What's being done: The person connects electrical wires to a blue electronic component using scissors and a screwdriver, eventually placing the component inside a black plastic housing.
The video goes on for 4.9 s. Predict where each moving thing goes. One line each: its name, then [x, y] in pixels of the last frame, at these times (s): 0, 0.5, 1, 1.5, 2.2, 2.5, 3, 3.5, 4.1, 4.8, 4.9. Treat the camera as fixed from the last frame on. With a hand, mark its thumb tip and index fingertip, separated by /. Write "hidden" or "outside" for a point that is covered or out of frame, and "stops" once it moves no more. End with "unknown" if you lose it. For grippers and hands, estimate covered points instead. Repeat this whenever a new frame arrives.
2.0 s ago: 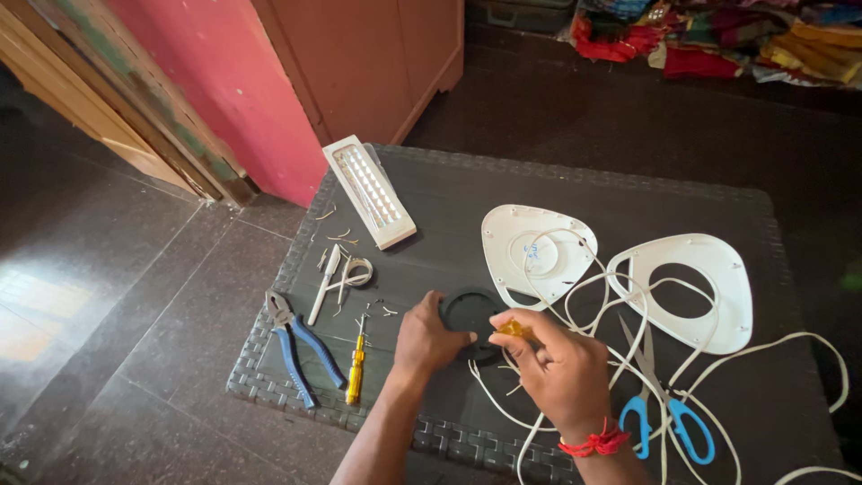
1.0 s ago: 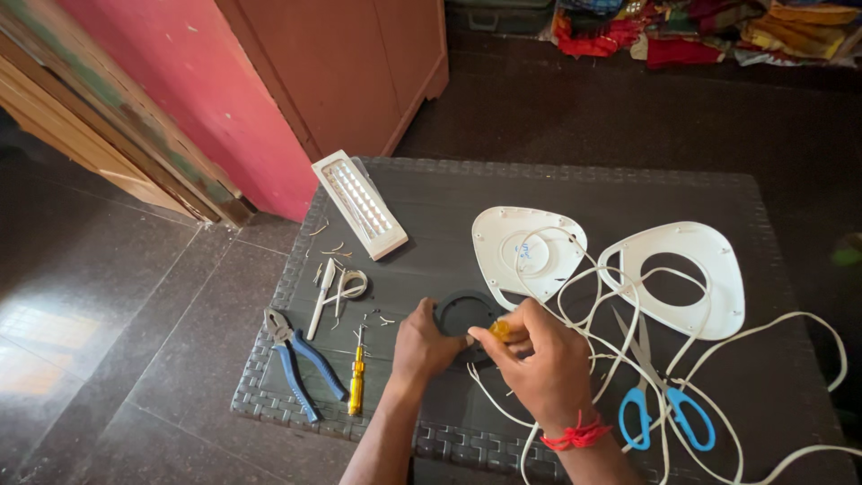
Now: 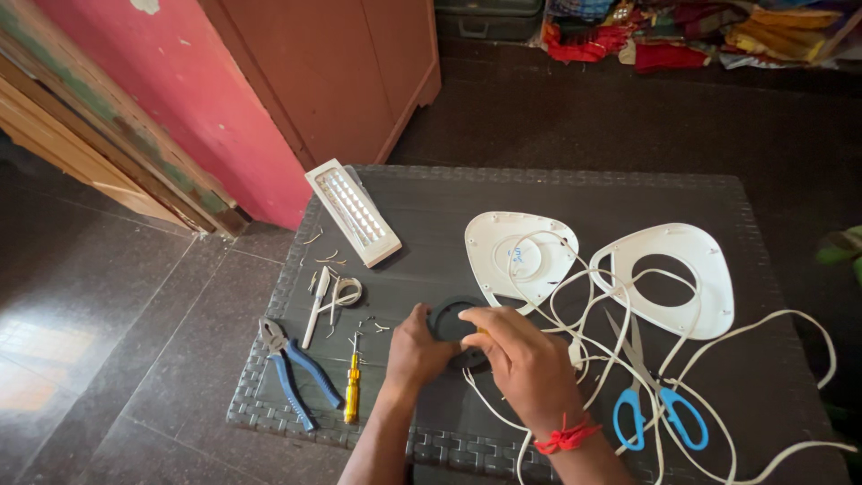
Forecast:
round black and blue cable reel: [461, 333] [463, 333] [460, 331] [465, 332] [467, 335] [469, 334] [468, 338] [421, 315] [479, 365] [552, 378] [541, 381]
yellow screwdriver: [482, 333] [495, 337] [487, 336] [496, 338] [489, 336] [505, 335] [522, 341] [493, 304] [445, 310] stops
long white electrical cable: [612, 357] [612, 357] [612, 357] [612, 357] [612, 357] [612, 357] [612, 357] [612, 357] [622, 398] [718, 408] [705, 395]
left hand: [464, 345]/[432, 310] [469, 346]/[433, 310] [462, 345]/[433, 313] [467, 344]/[432, 310] [469, 348]/[436, 316] [472, 347]/[435, 313] [471, 350]/[436, 323] [409, 319]/[389, 304] [471, 382]/[477, 369] [568, 403]/[525, 350] [558, 404]/[511, 351]
right hand: [477, 335]/[468, 306] [470, 340]/[486, 324] [468, 343]/[469, 304] [470, 343]/[487, 328] [495, 344]/[476, 309] [486, 343]/[495, 331] [498, 329]/[535, 345] [493, 328]/[495, 305] [538, 420]/[533, 389] [618, 374]/[600, 345] [600, 371]/[581, 349]

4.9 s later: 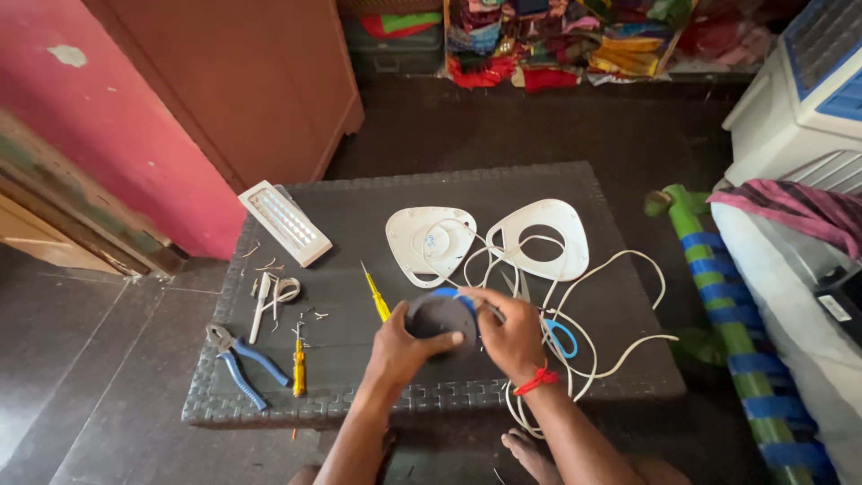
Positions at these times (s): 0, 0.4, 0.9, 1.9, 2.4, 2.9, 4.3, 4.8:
round black and blue cable reel: [442, 322] [427, 336] [410, 340] [430, 337] [413, 318] [428, 336] [413, 311] [439, 333]
long white electrical cable: [550, 310] [527, 308] [509, 303] [509, 307] [509, 306] [510, 306] [519, 315] [521, 318]
left hand: [457, 337]/[422, 309] [439, 340]/[428, 312] [424, 349]/[414, 319] [401, 312]/[426, 307] [382, 306]/[397, 289] [396, 318]/[419, 315] [385, 314]/[403, 305] [405, 312]/[427, 314]
right hand: [476, 303]/[464, 292] [439, 315]/[438, 307] [443, 328]/[437, 316] [440, 315]/[425, 302] [433, 313]/[433, 287] [436, 307]/[433, 298] [439, 309]/[438, 287] [449, 309]/[446, 296]

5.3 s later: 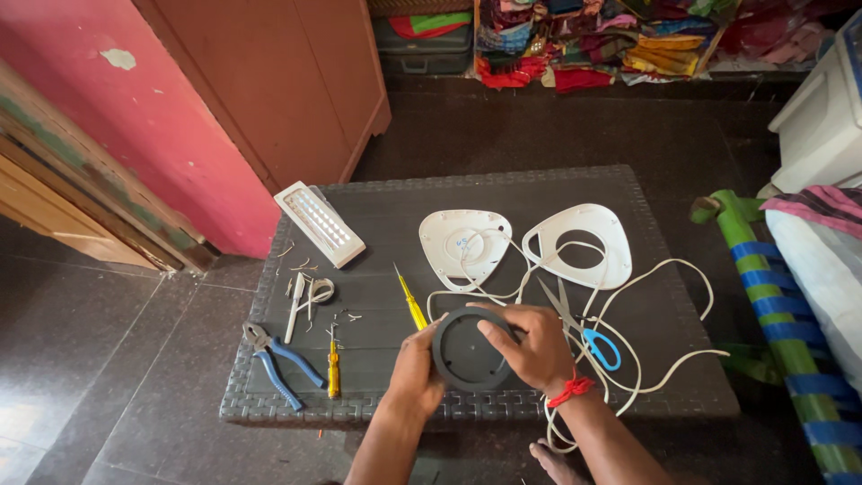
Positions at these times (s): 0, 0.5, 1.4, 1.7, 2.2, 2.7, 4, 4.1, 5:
round black and blue cable reel: [473, 349] [472, 355] [461, 341] [472, 358] [458, 347] [414, 353] [318, 381] [319, 377] [441, 397]
blue-handled scissors: [574, 326] [574, 326] [574, 326] [574, 326] [574, 326] [574, 326] [574, 326] [574, 326] [500, 380]
long white electrical cable: [572, 330] [572, 331] [571, 330] [573, 329] [572, 340] [547, 336] [519, 336] [521, 336] [523, 329]
left hand: [440, 320]/[458, 316] [436, 326]/[457, 322] [426, 316]/[447, 314] [441, 323]/[467, 334] [431, 314]/[455, 325] [384, 324]/[409, 328] [276, 379]/[301, 355] [277, 375]/[303, 353] [416, 363]/[435, 365]
right hand: [482, 326]/[475, 308] [473, 327]/[472, 312] [470, 328]/[469, 309] [472, 335]/[464, 314] [490, 332]/[478, 306] [551, 384]/[576, 356] [557, 348]/[541, 340] [536, 363]/[539, 343] [493, 383]/[531, 328]

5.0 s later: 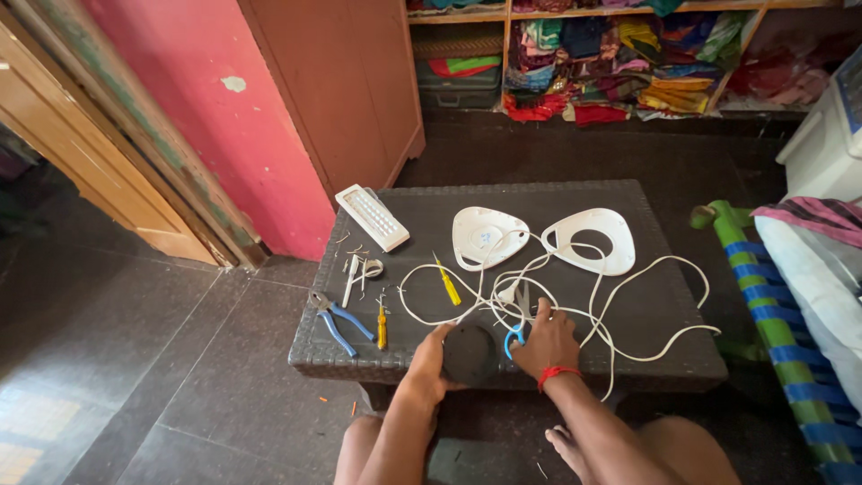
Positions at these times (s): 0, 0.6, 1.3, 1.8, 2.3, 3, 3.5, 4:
round black and blue cable reel: [469, 353] [463, 337] [460, 360] [424, 380] [426, 357] [496, 347] [536, 339] [468, 340]
blue-handled scissors: [520, 323] [593, 365] [485, 299] [403, 309] [408, 297] stops
long white electrical cable: [539, 299] [539, 309] [509, 277] [515, 297] [507, 292] [567, 317] [601, 315] [570, 317]
left hand: [450, 323]/[464, 329] [442, 314]/[455, 319] [447, 331]/[453, 340] [440, 362]/[431, 365] [411, 328]/[422, 336] [456, 317]/[493, 317] [477, 302]/[504, 291] [445, 308]/[459, 300]
right hand: [512, 343]/[545, 299] [619, 365]/[598, 361] [509, 300]/[489, 296] [402, 314]/[407, 301] [446, 319]/[443, 317] [541, 355]/[530, 322] [552, 336]/[548, 299] [533, 338]/[521, 313]

